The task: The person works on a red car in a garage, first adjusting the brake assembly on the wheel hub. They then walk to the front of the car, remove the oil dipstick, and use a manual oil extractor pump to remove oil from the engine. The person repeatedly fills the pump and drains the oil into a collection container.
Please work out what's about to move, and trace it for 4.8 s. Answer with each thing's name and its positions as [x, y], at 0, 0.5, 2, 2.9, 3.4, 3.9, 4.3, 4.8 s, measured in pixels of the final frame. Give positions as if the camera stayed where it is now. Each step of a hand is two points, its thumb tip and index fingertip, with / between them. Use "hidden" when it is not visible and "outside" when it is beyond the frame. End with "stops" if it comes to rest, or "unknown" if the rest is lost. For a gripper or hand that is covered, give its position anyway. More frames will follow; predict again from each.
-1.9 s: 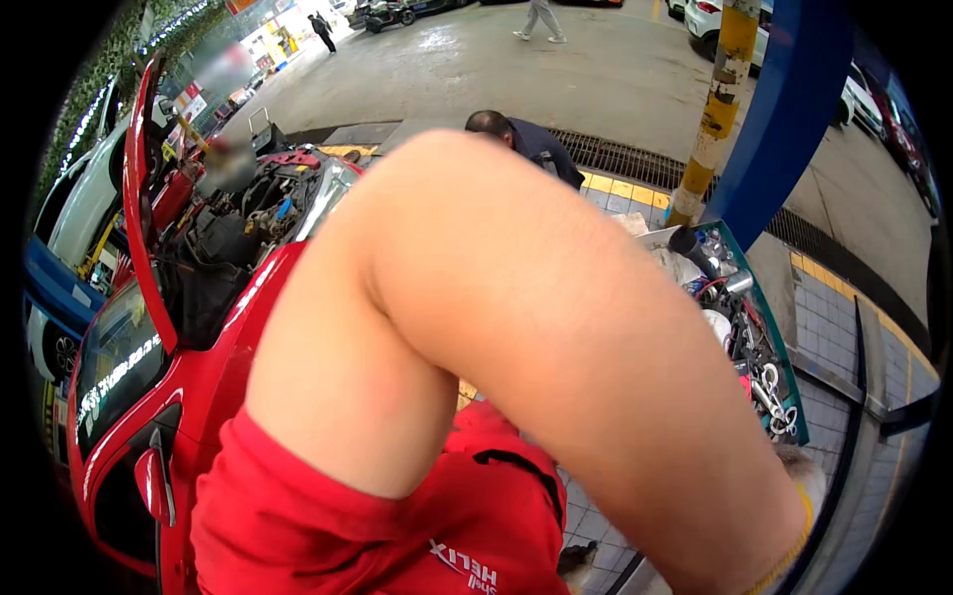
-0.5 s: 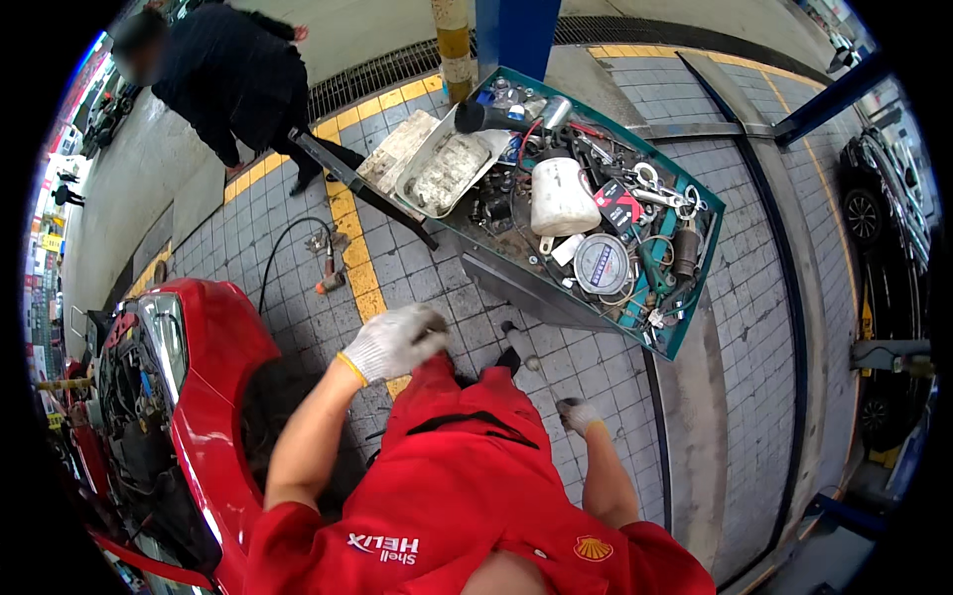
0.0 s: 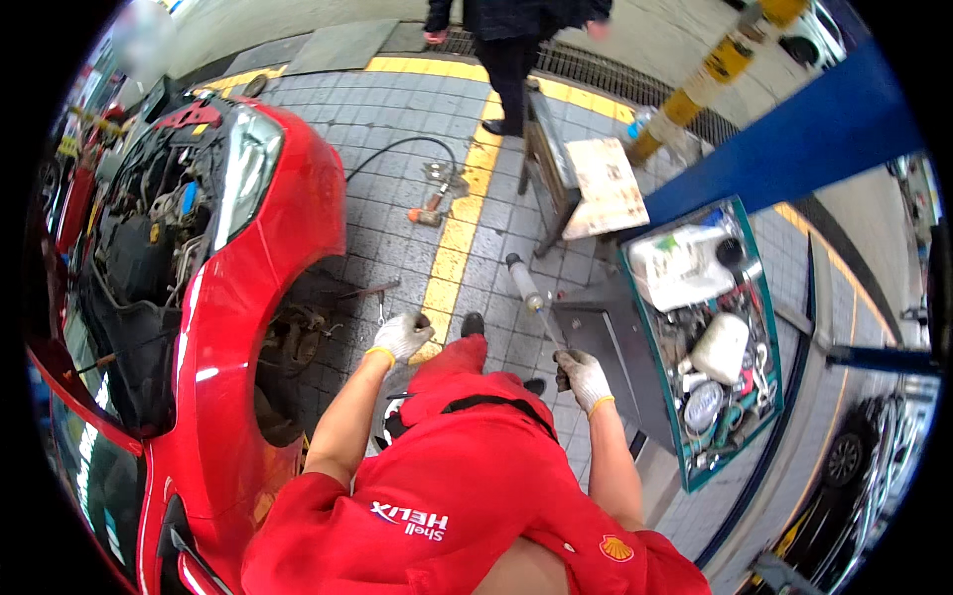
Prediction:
translucent syringe-style fluid extractor pump: [524, 283] [392, 156] [347, 15] [302, 4] [278, 14] [261, 10] outside outside
left hand: [431, 330]/[423, 324] [433, 205]/[410, 167] outside/[331, 9] [296, 6]/[301, 17] [275, 15]/[279, 23] [257, 7]/[261, 14] outside/[253, 3] outside/[238, 3]
right hand: [559, 352]/[554, 359] [463, 213]/[457, 226] [355, 31]/[369, 18] [295, 11]/[298, 17] [274, 20]/[276, 23] [262, 16]/[262, 18] [266, 3]/[268, 3] [237, 0]/[239, 2]

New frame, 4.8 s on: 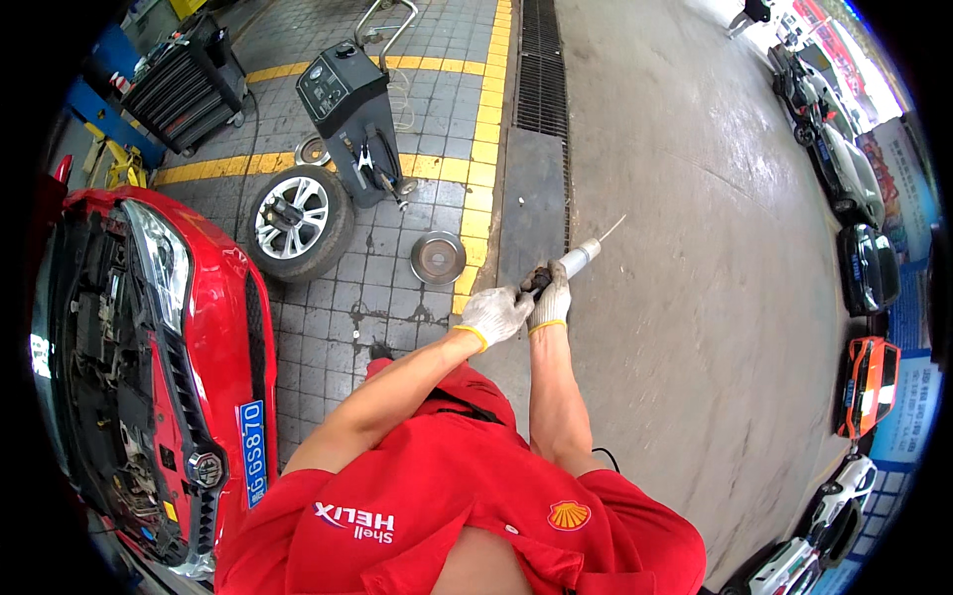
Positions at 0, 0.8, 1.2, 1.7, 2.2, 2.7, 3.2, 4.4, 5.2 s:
translucent syringe-style fluid extractor pump: [566, 266] [500, 204] [463, 190] [468, 141] [497, 110] [311, 57] [99, 230] [65, 270] [58, 299]
left hand: [529, 297]/[514, 306] [445, 227]/[446, 244] [420, 240]/[420, 244] [412, 205]/[409, 212] [444, 138]/[451, 140] [232, 104]/[237, 98] [88, 230]/[101, 220] [61, 279]/[68, 256] [53, 296]/[48, 279]
right hand: [554, 262]/[547, 270] [497, 196]/[491, 213] [490, 175]/[481, 197] [485, 133]/[479, 158] [498, 117]/[487, 120] [286, 103]/[311, 83] [124, 246]/[121, 211] [64, 257]/[57, 249] [51, 294]/[46, 287]

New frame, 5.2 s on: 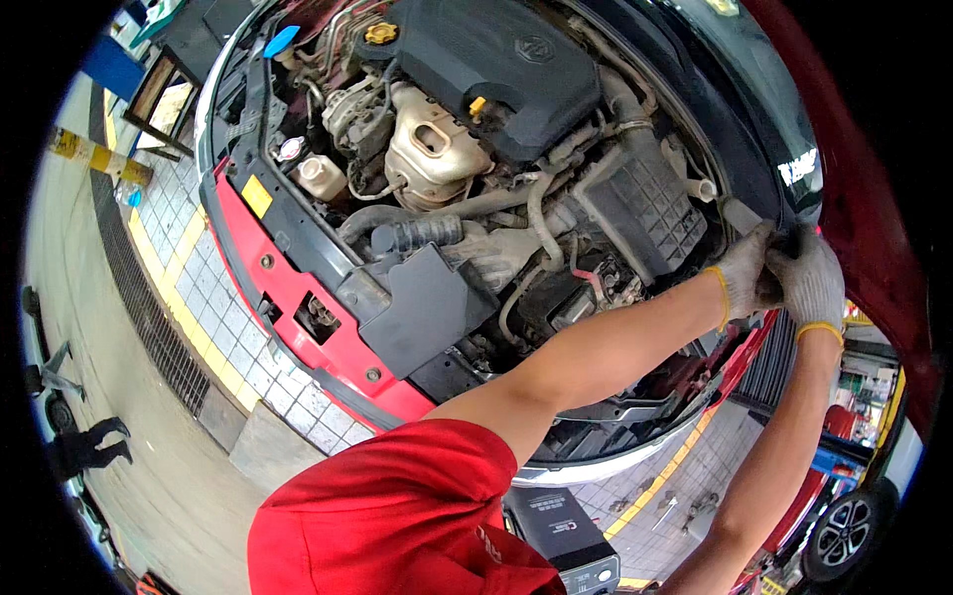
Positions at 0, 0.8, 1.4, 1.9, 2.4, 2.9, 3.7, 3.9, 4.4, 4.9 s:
translucent syringe-style fluid extractor pump: [752, 231] [745, 232] [738, 249] [736, 240] [736, 238] [740, 237] [749, 244] [748, 242] [749, 244] [755, 273]
left hand: [769, 218]/[799, 240] [773, 218]/[803, 236] [767, 254]/[782, 266] [767, 245]/[772, 254] [761, 238]/[763, 246] [769, 234]/[771, 239] [775, 227]/[779, 231] [774, 228]/[777, 230] [775, 231]/[780, 233] [779, 266]/[779, 281]
right hand: [778, 250]/[797, 236] [776, 251]/[781, 239] [758, 291]/[774, 286] [749, 299]/[765, 280] [759, 312]/[768, 297] [790, 333]/[799, 323] [827, 366]/[845, 323] [828, 371]/[846, 327] [831, 365]/[846, 331] [799, 424]/[809, 400]

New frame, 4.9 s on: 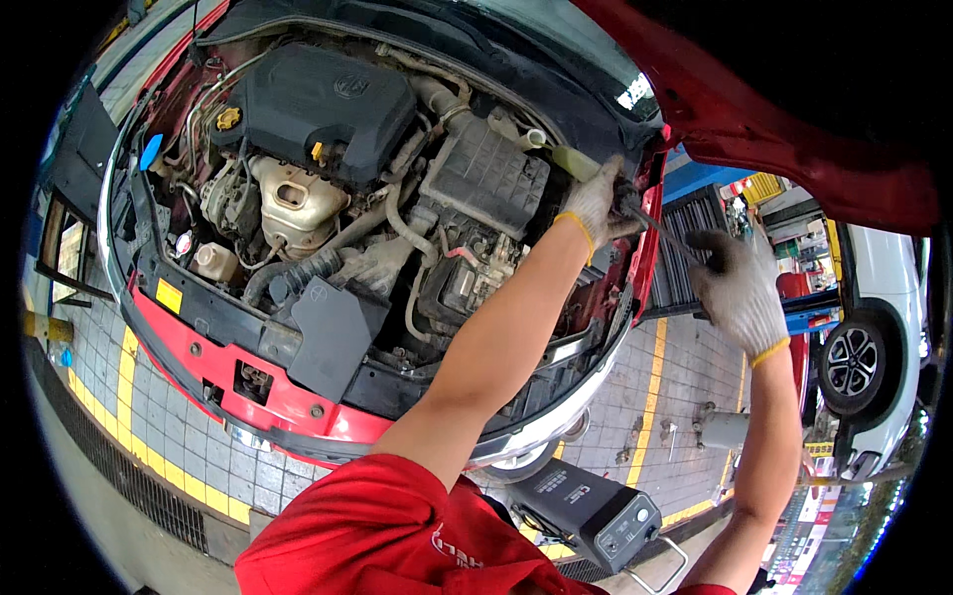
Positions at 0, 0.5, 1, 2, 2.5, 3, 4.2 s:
translucent syringe-style fluid extractor pump: [591, 176] [588, 233] [537, 258] [526, 272] [633, 397] [626, 591] outside
left hand: [617, 162]/[628, 176] [618, 243]/[614, 254] [556, 287]/[526, 277] [536, 294]/[503, 273] [623, 440]/[611, 392] outside outside
right hand: [695, 266]/[697, 246] [639, 388]/[642, 358] [521, 405]/[523, 388] [500, 411]/[502, 390] [520, 490]/[523, 468] outside outside

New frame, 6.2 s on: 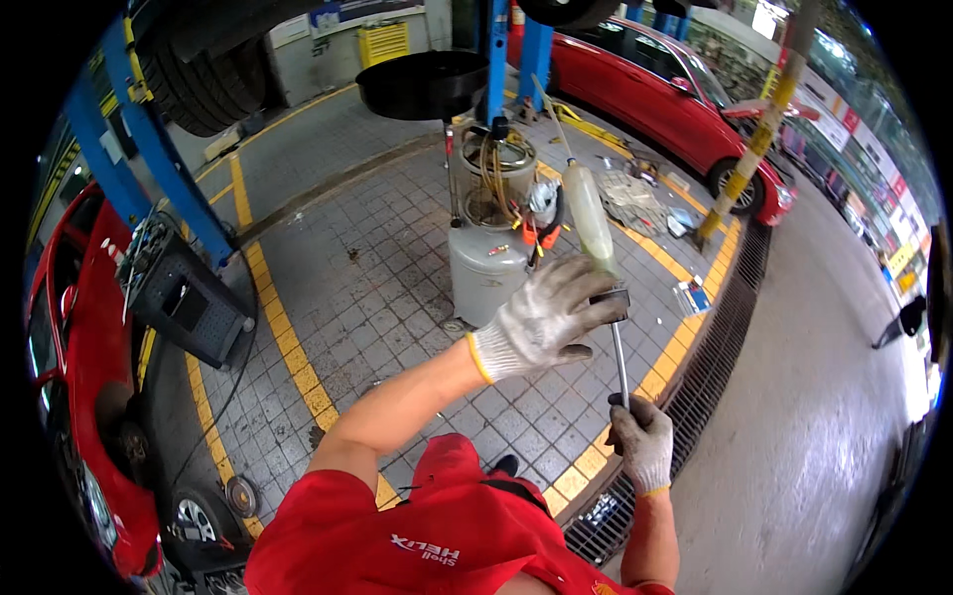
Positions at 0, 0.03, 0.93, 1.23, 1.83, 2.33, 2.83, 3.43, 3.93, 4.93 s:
translucent syringe-style fluid extractor pump: [593, 231] [591, 221] [491, 52] [470, 51] [463, 47] [459, 39] [463, 36] stops
left hand: [580, 357]/[621, 307] [585, 344]/[629, 297] [571, 88]/[561, 63] [550, 63]/[535, 44] [540, 41]/[522, 30] [536, 30]/[520, 23] [539, 26]/[524, 17] [528, 25]/[515, 12] [527, 24]/[516, 12] [529, 42]/[517, 27]
right hand: [617, 408]/[612, 402] [621, 398]/[617, 392] [657, 56]/[651, 57] [631, 27]/[633, 13] [592, 9]/outside outside outside outside outside [499, 19]/outside

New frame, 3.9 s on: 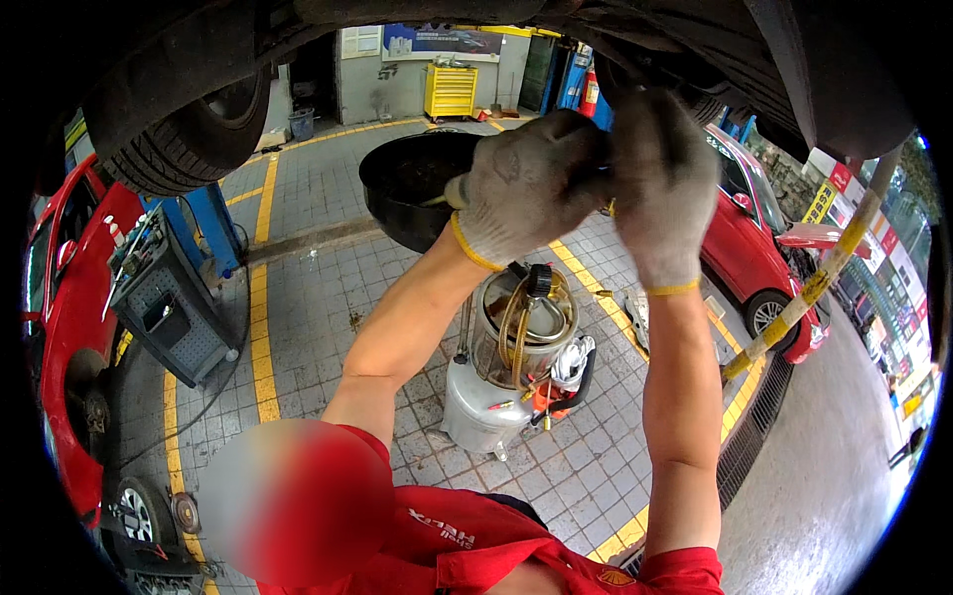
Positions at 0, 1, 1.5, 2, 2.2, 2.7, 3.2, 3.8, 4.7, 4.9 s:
translucent syringe-style fluid extractor pump: [484, 187] [494, 189] [484, 188] [473, 185] [472, 177] [484, 170] [495, 181] [506, 181] [555, 279] [563, 298]
left hand: [613, 182]/[599, 148] [604, 216]/[592, 178] [628, 225]/[628, 191] [606, 207]/[592, 152] [597, 203]/[572, 132] [636, 185]/[614, 121] [604, 201]/[583, 149] [646, 194]/[627, 142] [605, 347]/[620, 288] [578, 370]/[604, 324]
right hand: [620, 109]/[625, 113] [562, 167]/[598, 126] [613, 179]/[635, 143] [743, 168]/[746, 122] [774, 145]/[763, 97] [610, 122]/[620, 98] [725, 137]/[739, 92] [628, 143]/[637, 119] [608, 313]/[625, 297] [590, 362]/[613, 354]

